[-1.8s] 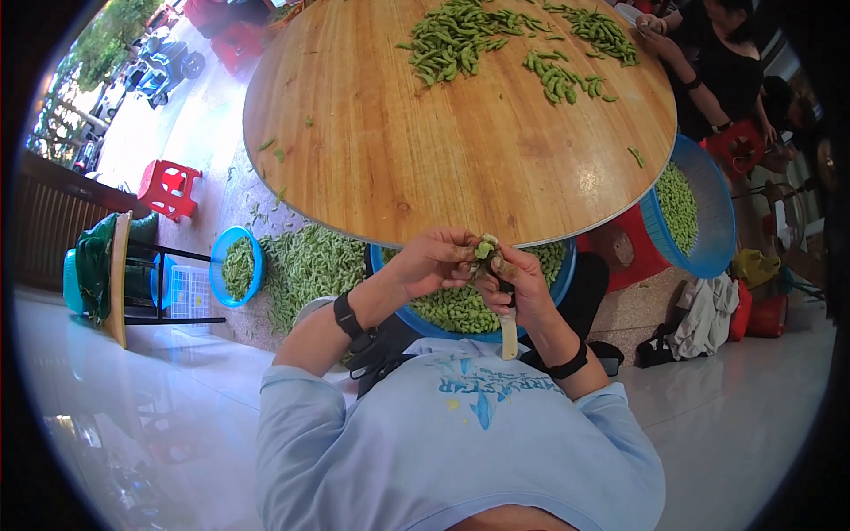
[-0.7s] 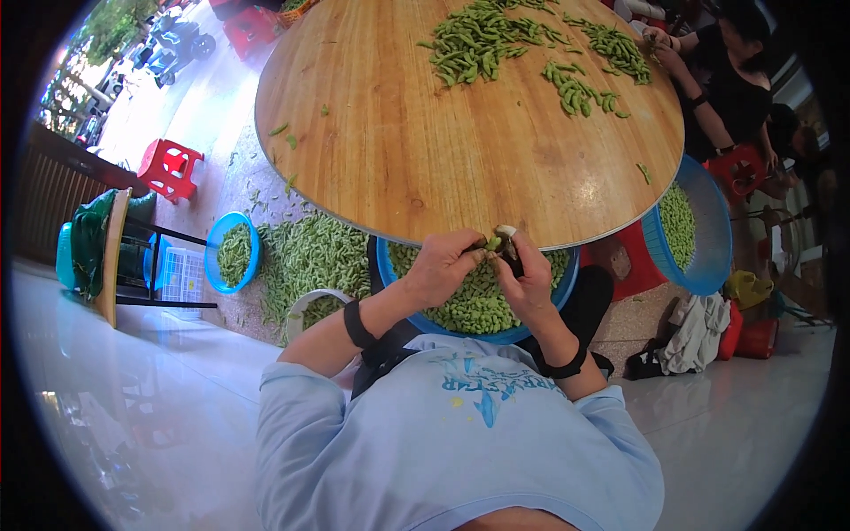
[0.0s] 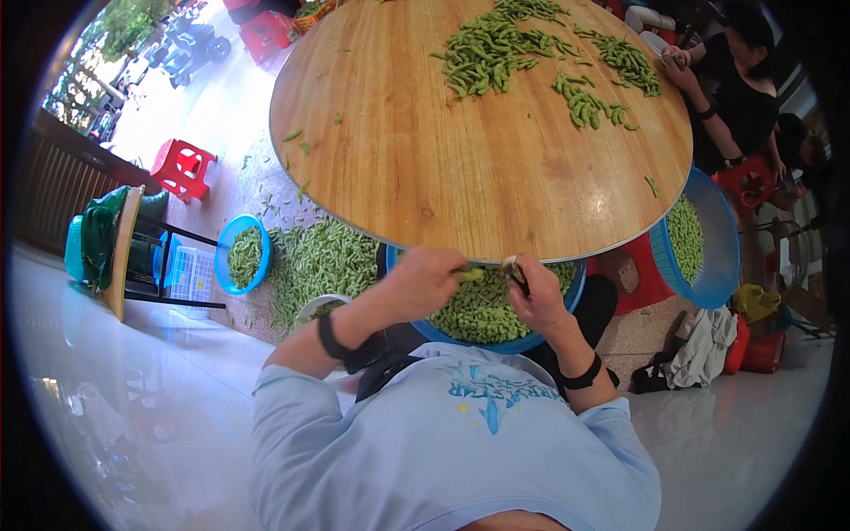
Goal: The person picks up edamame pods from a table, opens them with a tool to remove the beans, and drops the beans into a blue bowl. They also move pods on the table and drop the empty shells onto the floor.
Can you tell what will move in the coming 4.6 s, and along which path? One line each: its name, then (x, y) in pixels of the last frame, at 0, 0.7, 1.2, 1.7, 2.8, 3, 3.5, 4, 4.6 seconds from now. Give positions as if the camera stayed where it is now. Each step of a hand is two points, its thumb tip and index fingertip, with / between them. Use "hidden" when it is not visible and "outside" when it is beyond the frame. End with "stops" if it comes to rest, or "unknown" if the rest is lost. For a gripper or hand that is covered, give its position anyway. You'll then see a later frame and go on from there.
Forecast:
small knife with a pale end: (519, 280) (578, 263) (584, 256) (582, 256) (578, 254) (580, 255) (577, 258) (577, 257) (538, 314)
bunch of edamame pods: (474, 68) (474, 68) (484, 71) (489, 147) (499, 153) (500, 143) stops
green edamame pod: hidden hidden hidden hidden hidden hidden hidden (568, 158) (529, 245)
left hand: (454, 274)/(455, 270) (393, 188)/(385, 156) (495, 64)/(467, 43) (521, 132)/(518, 110) (540, 165)/(543, 148) (531, 171)/(534, 160) (549, 176)/(549, 171) (558, 160)/(563, 151) (517, 255)/(518, 253)
right hand: (514, 283)/(509, 269) (597, 213)/(589, 207) (592, 209)/(585, 204) (593, 207)/(589, 199) (587, 204)/(582, 201) (594, 204)/(590, 195) (586, 208)/(577, 194) (588, 207)/(579, 192) (542, 264)/(522, 241)

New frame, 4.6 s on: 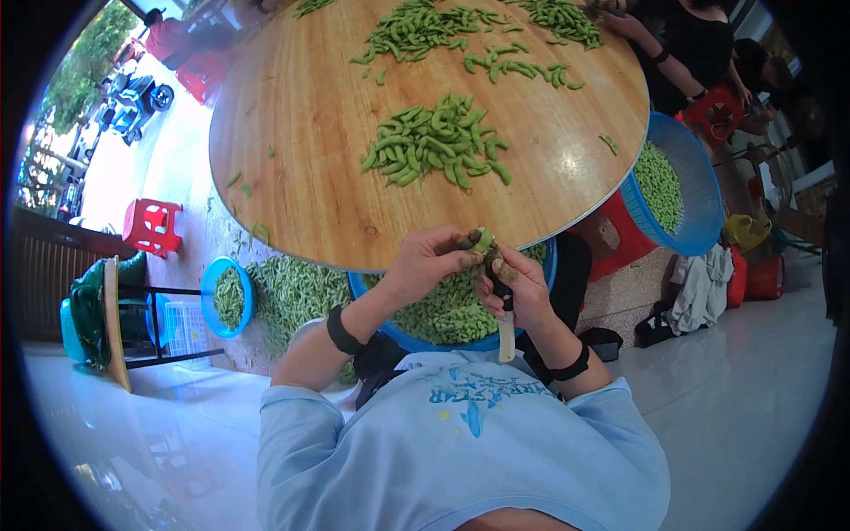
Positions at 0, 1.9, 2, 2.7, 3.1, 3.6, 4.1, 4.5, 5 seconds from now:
small knife with a pale end: (506, 313) (486, 286) (486, 286) (482, 293) (476, 305) (495, 326) (481, 320) (489, 325) (496, 332)
green edamame pod: (482, 243) (467, 287) (468, 289) (461, 290) hidden hidden hidden hidden hidden
green edamame pod: hidden hidden hidden hidden hidden (402, 184) (457, 245) (459, 250) (464, 264)
left hand: (472, 256)/(474, 253) (461, 295)/(460, 289) (463, 299)/(461, 293) (453, 305)/(454, 287) (366, 224)/(369, 215) (399, 198)/(394, 188) (444, 257)/(445, 249) (446, 262)/(450, 250) (448, 265)/(453, 255)
right hand: (499, 262)/(475, 240) (479, 288)/(477, 263) (480, 289)/(478, 266) (476, 297)/(475, 279) (466, 307)/(465, 290) (476, 283)/(462, 266) (469, 263)/(449, 241) (475, 271)/(452, 248) (481, 279)/(455, 265)

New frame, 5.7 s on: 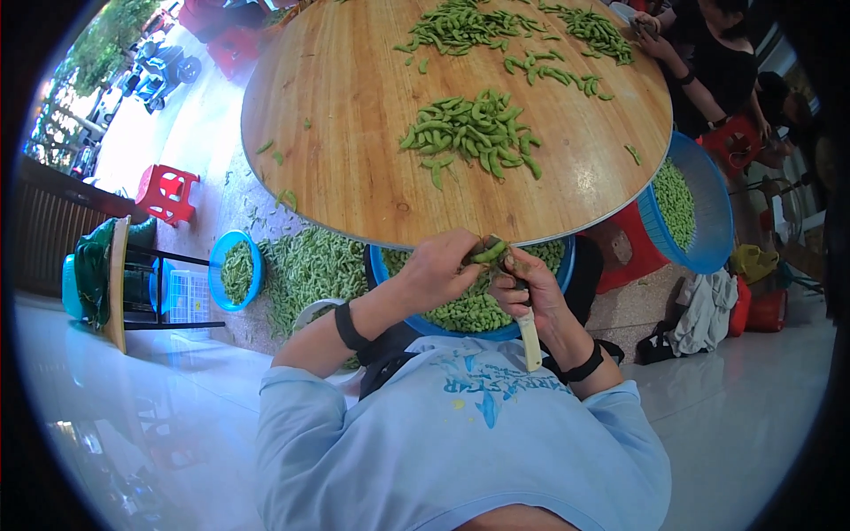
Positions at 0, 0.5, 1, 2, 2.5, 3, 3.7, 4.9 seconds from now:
small knife with a pale end: (527, 323) (512, 315) (514, 260) (514, 276) (510, 292) (515, 290) (526, 305) (534, 305)
green edamame pod: (489, 252) (485, 244) (492, 251) (491, 272) hidden hidden hidden (496, 276)
left hand: (477, 266)/(478, 248) (475, 237)/(481, 238) (481, 257)/(485, 251) (486, 284)/(487, 275) (490, 286)/(489, 279) (494, 285)/(493, 278) (491, 287)/(490, 287) (467, 279)/(479, 264)
right hand: (510, 261)/(490, 249) (507, 255)/(494, 247) (498, 256)/(507, 229) (502, 278)/(502, 267) (503, 293)/(501, 282) (506, 289)/(506, 283) (510, 286)/(512, 278) (511, 274)/(511, 270)

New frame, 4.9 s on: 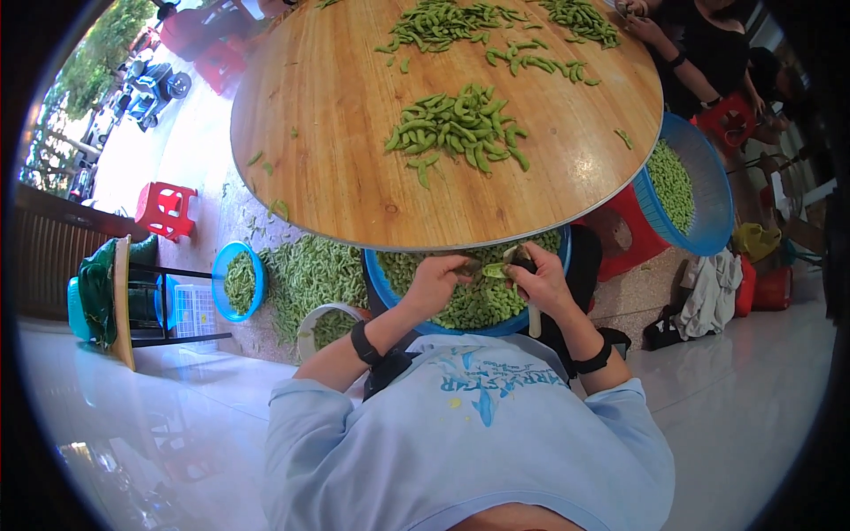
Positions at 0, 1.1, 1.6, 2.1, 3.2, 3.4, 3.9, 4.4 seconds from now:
small knife with a pale end: (533, 299) (498, 318) (511, 311) (513, 308) (506, 273) (518, 297) (510, 293) (509, 298)
green edamame pod: (493, 271) (288, 200) stops
green edamame pod: (422, 174) (438, 198) (482, 244) (486, 247) (351, 205) stops
green edamame pod: hidden hidden hidden hidden hidden (421, 160) (488, 221) (491, 226)
left hand: (464, 275)/(476, 260) (435, 204)/(431, 197) (472, 248)/(475, 248) (474, 248)/(480, 243) (416, 172)/(417, 165) (413, 170)/(416, 156) (476, 233)/(477, 226) (476, 235)/(478, 226)
right hand: (507, 268)/(508, 264) (488, 276)/(471, 265) (500, 260)/(479, 237) (501, 264)/(481, 244) (490, 274)/(485, 255) (506, 262)/(492, 243) (502, 243)/(483, 219) (502, 244)/(486, 224)

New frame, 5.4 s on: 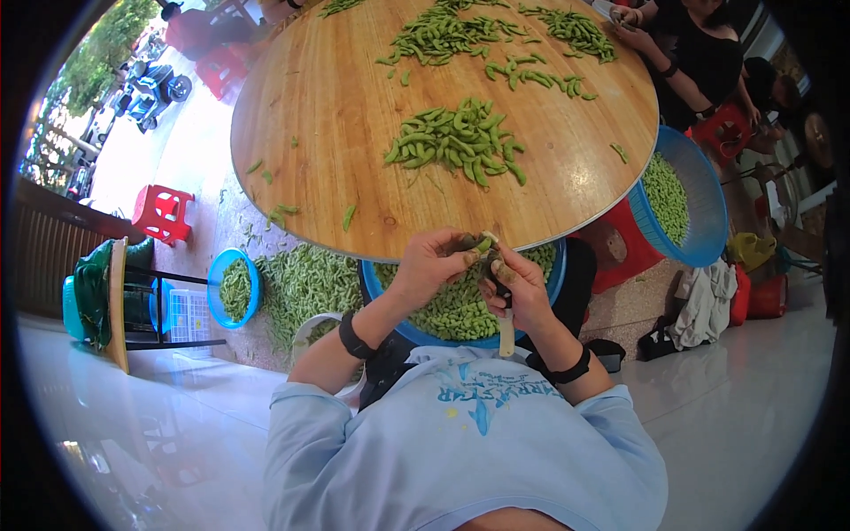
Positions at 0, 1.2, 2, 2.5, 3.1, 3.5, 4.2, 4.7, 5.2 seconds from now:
small knife with a pale end: (507, 313) (510, 319) (508, 272) (509, 271) (509, 313) (506, 281) (511, 327) (508, 289) (506, 289)
green edamame pod: (482, 247) (484, 253) (483, 276) (482, 269) (492, 277) (476, 267) (476, 271) (484, 277) (482, 283)
left hand: (472, 254)/(475, 247) (474, 261)/(468, 262) (476, 277)/(479, 282) (472, 276)/(473, 265) (473, 294)/(484, 273) (469, 276)/(471, 263) (474, 276)/(477, 265) (477, 275)/(481, 272) (475, 288)/(479, 287)
right hand: (499, 264)/(481, 240) (496, 267)/(480, 253) (490, 275)/(487, 265) (488, 275)/(489, 259) (492, 276)/(487, 267) (493, 287)/(485, 262) (491, 288)/(477, 261) (492, 291)/(486, 267) (496, 294)/(488, 275)

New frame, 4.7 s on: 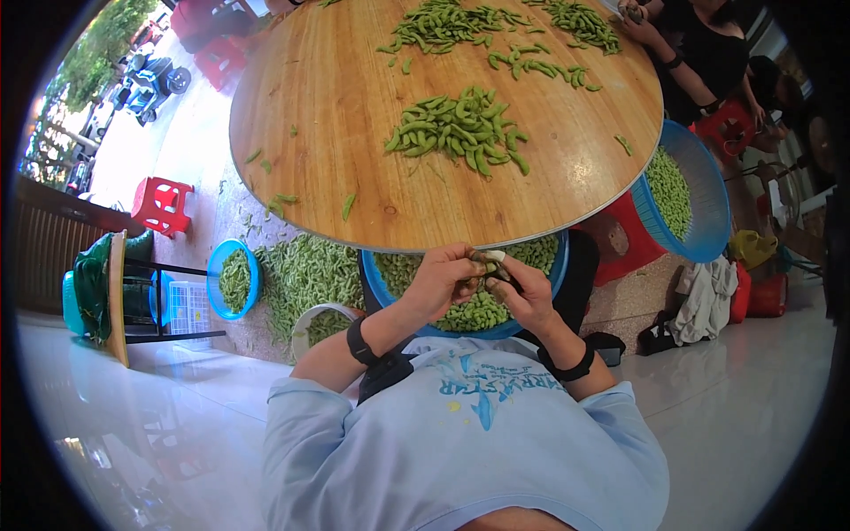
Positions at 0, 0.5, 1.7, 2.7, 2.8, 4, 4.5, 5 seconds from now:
small knife with a pale end: (510, 280) (508, 280) (510, 295) (497, 289) (496, 288) (509, 306) (520, 317) (515, 320)
green edamame pod: (486, 268) (484, 274) (413, 193) hidden hidden (332, 209) stops
left hand: (479, 266)/(482, 263) (477, 279)/(481, 278) (408, 196)/(410, 184) (399, 137)/(405, 127) (401, 132)/(407, 123) (472, 243)/(480, 240) (477, 250)/(489, 248) (473, 254)/(475, 239)
right hand: (494, 282)/(488, 258) (498, 285)/(490, 266) (502, 298)/(500, 282) (486, 291)/(485, 274) (484, 292)/(482, 274) (500, 254)/(481, 231) (512, 258)/(492, 245) (508, 250)/(487, 232)

